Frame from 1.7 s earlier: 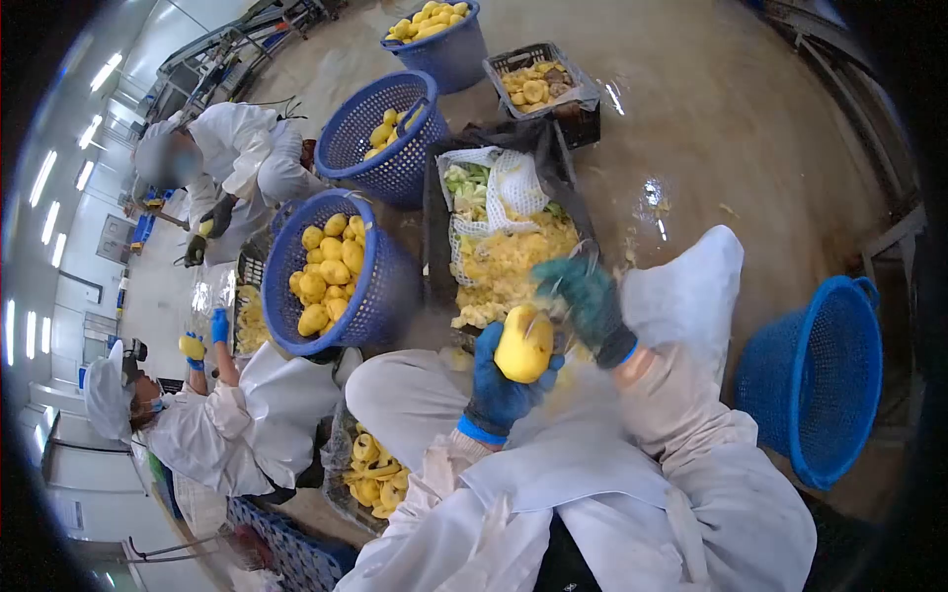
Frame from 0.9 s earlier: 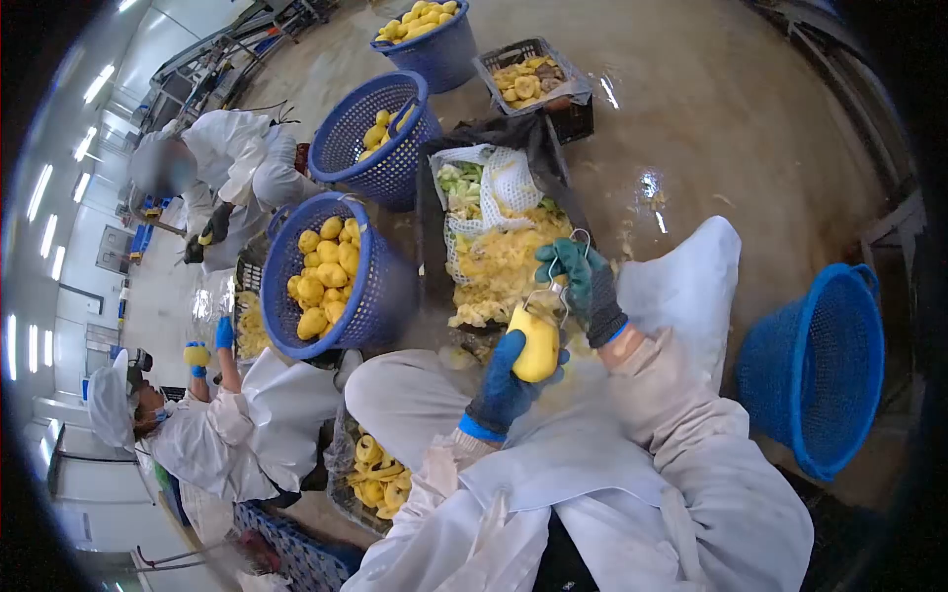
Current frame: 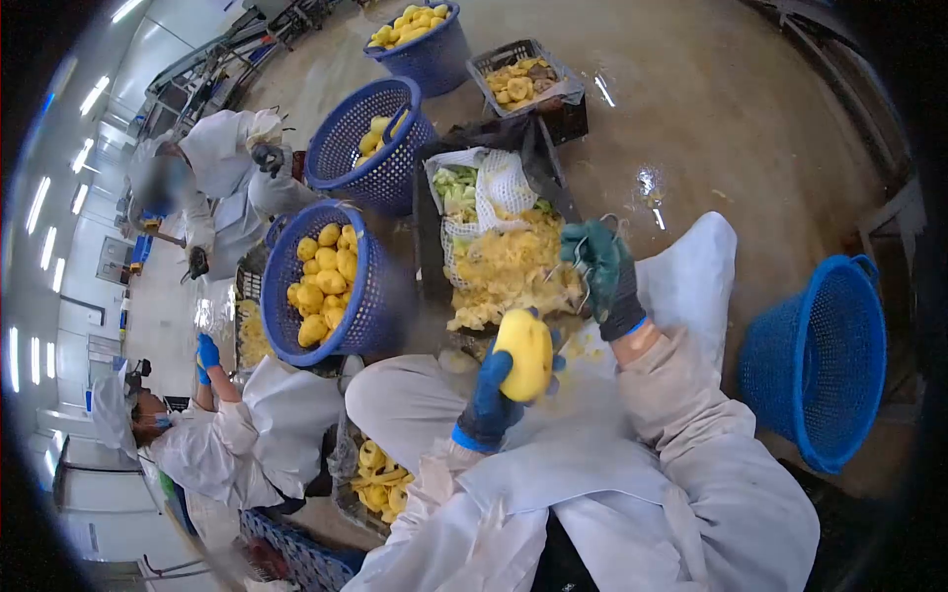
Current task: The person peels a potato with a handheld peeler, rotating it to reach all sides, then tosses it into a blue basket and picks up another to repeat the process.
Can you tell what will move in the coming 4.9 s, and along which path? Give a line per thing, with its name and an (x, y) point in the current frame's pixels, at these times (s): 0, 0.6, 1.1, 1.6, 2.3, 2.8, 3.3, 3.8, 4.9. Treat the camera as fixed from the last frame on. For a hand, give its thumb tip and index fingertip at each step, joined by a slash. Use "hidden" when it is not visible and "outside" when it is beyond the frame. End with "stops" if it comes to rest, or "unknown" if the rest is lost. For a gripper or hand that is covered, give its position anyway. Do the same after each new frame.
peeled yellow potato: (523, 355) (516, 342) (521, 338) (524, 344) (530, 356) (526, 356) (509, 331) (530, 345) (504, 345)
metal handheld peeler: (582, 268) (571, 269) (552, 285) (544, 304) (580, 263) (576, 261) (562, 293) (573, 258) (571, 267)
left hand: (500, 348)/(532, 319) (486, 333)/(521, 314) (513, 341)/(510, 319) (491, 335)/(529, 326) (513, 349)/(535, 323) (504, 349)/(531, 328) (499, 333)/(504, 304) (511, 339)/(525, 314) (493, 331)/(505, 314)
right hand: (586, 240)/(573, 237) (572, 246)/(549, 255) (557, 259)/(546, 258) (569, 243)/(547, 252) (576, 239)/(556, 246) (568, 243)/(554, 245) (551, 274)/(535, 267) (575, 229)/(559, 228) (562, 251)/(548, 246)

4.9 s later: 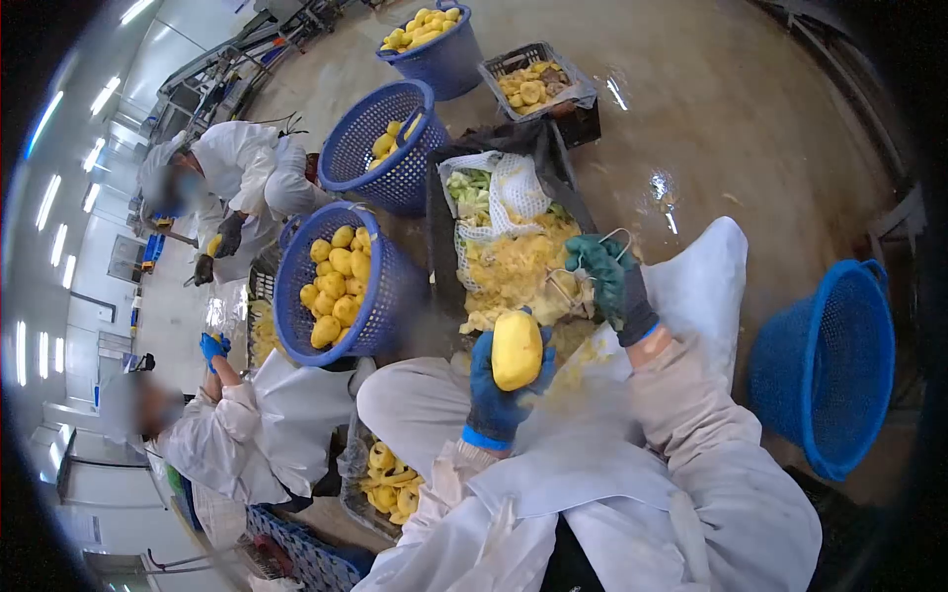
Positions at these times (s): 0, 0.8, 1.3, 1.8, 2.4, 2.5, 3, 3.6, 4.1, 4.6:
metal handheld peeler: (584, 272) (548, 328) (560, 304) (562, 310) (582, 272) (550, 312) (573, 283) (545, 318) (559, 303) (581, 271)
left hand: (505, 336)/(518, 319) (509, 347)/(528, 324) (505, 358)/(530, 335) (501, 329)/(527, 315) (503, 320)/(513, 308) (510, 323)/(516, 306) (488, 322)/(498, 313) (492, 317)/(519, 308) (493, 323)/(530, 312) (488, 324)/(535, 316)
right hand: (575, 255)/(561, 251) (554, 292)/(535, 284) (558, 286)/(540, 280) (560, 284)/(540, 286) (586, 247)/(572, 250) (558, 273)/(544, 276) (577, 260)/(557, 259) (552, 286)/(533, 286) (561, 280)/(540, 279) (591, 250)/(567, 251)

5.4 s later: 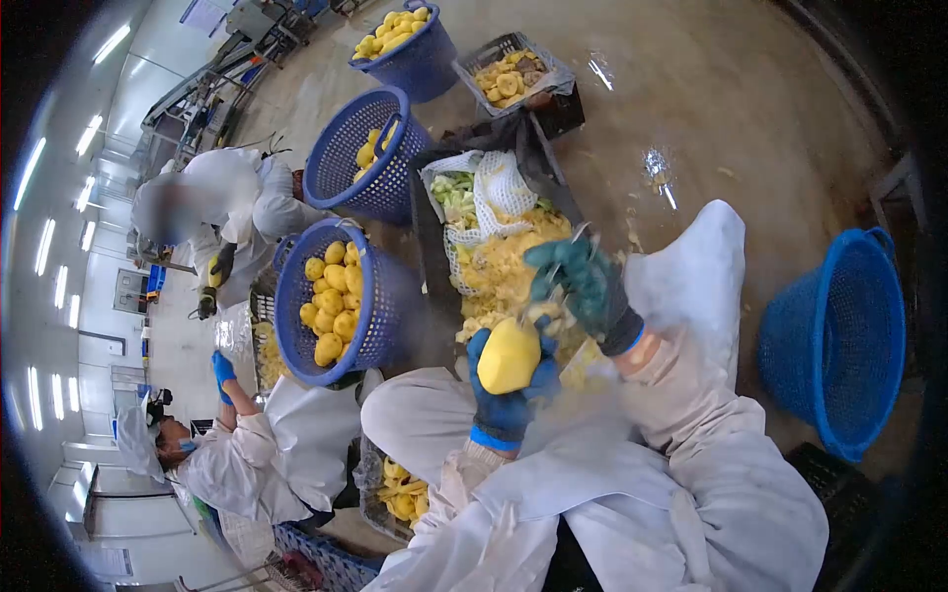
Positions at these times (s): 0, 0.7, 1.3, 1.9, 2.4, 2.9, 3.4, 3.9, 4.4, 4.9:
peeled yellow potato: (508, 357) (354, 164) stops
large yellow potato: hidden hidden (355, 280) (303, 248) (468, 319) (491, 370) (508, 369) (518, 378) (535, 375) (526, 372)
metal handheld peeler: (555, 289) (549, 258) (566, 275) (526, 275) (489, 308) (512, 331) (536, 296) (548, 276) (532, 321) (530, 326)
left hand: (485, 340)/(534, 330) (369, 201)/(385, 191) (353, 279)/(341, 286) (281, 255)/(296, 236) (432, 302)/(465, 279) (451, 351)/(489, 330) (470, 347)/(514, 331) (531, 409)/(514, 338) (549, 405)/(524, 337) (542, 402)/(518, 336)
right hand: (554, 270)/(532, 267) (550, 228)/(542, 230) (569, 266)/(562, 250) (523, 252)/(519, 258) (476, 287)/(469, 280) (508, 310)/(493, 296) (532, 261)/(521, 260) (536, 248)/(529, 246) (519, 294)/(520, 299) (515, 323)/(498, 309)

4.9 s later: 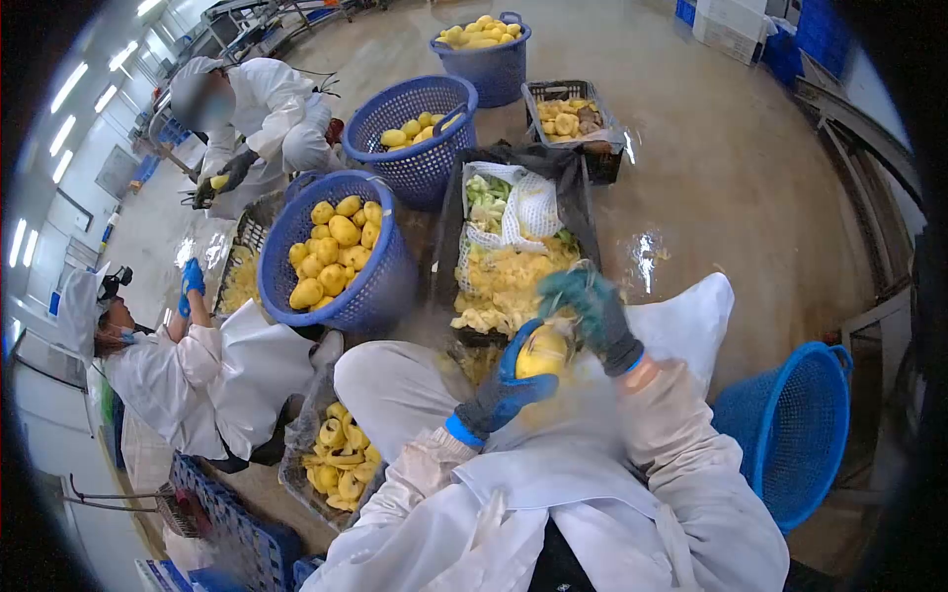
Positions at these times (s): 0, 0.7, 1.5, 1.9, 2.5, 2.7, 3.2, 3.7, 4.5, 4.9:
large yellow potato: (542, 358) (541, 357) (540, 356) (539, 356) (531, 353) (538, 358) (539, 352) (537, 348) (537, 329) (530, 326)
metal handheld peeler: (566, 315) (574, 307) (573, 299) (593, 291) (598, 287) (589, 288) (585, 289) (558, 332) (593, 298) (605, 289)
left hand: (553, 387)/(540, 326) (555, 385)/(521, 314) (541, 374)/(541, 324) (538, 373)/(541, 326) (533, 370)/(530, 326) (529, 374)/(545, 330) (523, 365)/(540, 328) (510, 331)/(536, 319) (517, 307)/(534, 304) (506, 304)/(524, 299)
right hand: (555, 309)/(544, 292) (568, 283)/(562, 280) (594, 265)/(571, 271) (607, 263)/(595, 259) (619, 258)/(599, 254) (603, 261)/(587, 261) (605, 258)/(581, 258) (572, 297)/(563, 285) (619, 272)/(600, 271) (619, 261)/(600, 261)

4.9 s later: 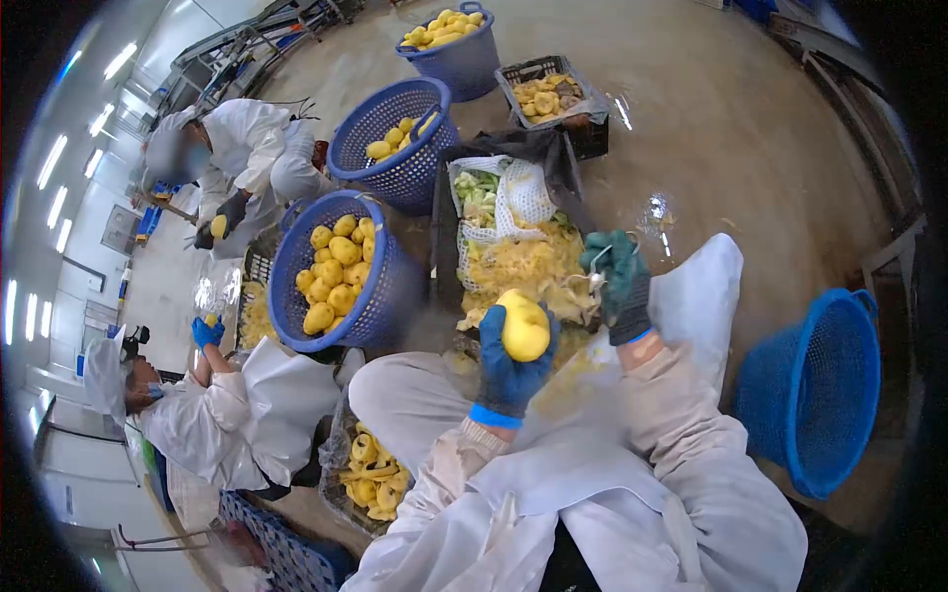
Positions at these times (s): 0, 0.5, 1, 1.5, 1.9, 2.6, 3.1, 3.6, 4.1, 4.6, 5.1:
large yellow potato: (523, 326) (539, 336) (536, 332) (539, 339) (532, 338) (536, 344) (528, 347) (538, 345) (527, 349) stops
metal handheld peeler: (597, 274) (565, 297) (561, 303) (561, 305) (597, 274) (589, 279) (583, 283) (555, 334) (590, 287) (552, 335) (550, 332)
left hand: (494, 308)/(513, 299) (515, 323)/(541, 308) (549, 337)/(535, 310) (559, 349)/(531, 315) (541, 340)/(526, 309) (551, 356)/(520, 312) (528, 348)/(532, 320) (542, 356)/(532, 320) (502, 330)/(534, 320) (516, 331)/(540, 321) (534, 349)/(534, 329)
right hand: (607, 243)/(587, 245) (564, 279)/(560, 275) (573, 272)/(555, 281) (571, 275)/(558, 273) (616, 234)/(591, 239) (606, 244)/(586, 245) (602, 248)/(581, 250) (569, 279)/(550, 284) (611, 253)/(592, 253) (580, 282)/(560, 292) (573, 292)/(552, 296)

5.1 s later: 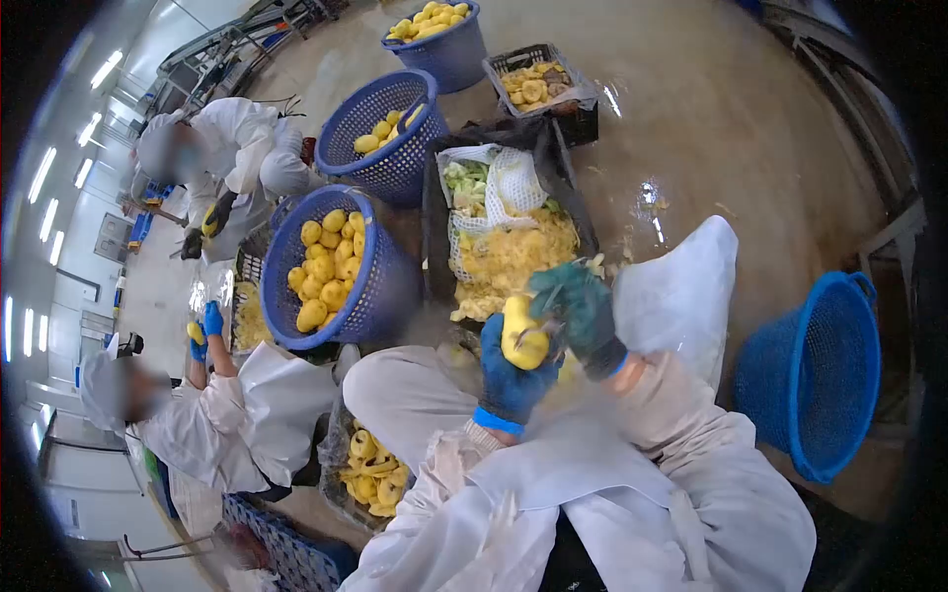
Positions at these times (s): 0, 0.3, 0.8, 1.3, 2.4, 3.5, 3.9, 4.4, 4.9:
large yellow potato: (523, 333) (540, 342) (533, 345) (522, 351) (527, 333) (533, 342) (543, 356) (545, 353) (528, 354)
metal handheld peeler: (545, 318) (548, 307) (560, 283) (571, 285) (584, 277) (595, 266) (580, 271) (566, 289) (572, 290)
left hand: (529, 335)/(528, 315) (521, 324)/(545, 313) (526, 347)/(537, 308) (526, 362)/(512, 308) (500, 315)/(532, 305) (510, 319)/(542, 309) (536, 360)/(551, 326) (543, 360)/(549, 315) (512, 356)/(536, 323)
right hand: (567, 277)/(545, 282) (577, 250)/(565, 244) (577, 239)/(562, 251) (592, 238)/(561, 258) (605, 237)/(577, 247) (612, 226)/(595, 229) (571, 249)/(563, 241) (575, 253)/(562, 257) (577, 253)/(560, 252)

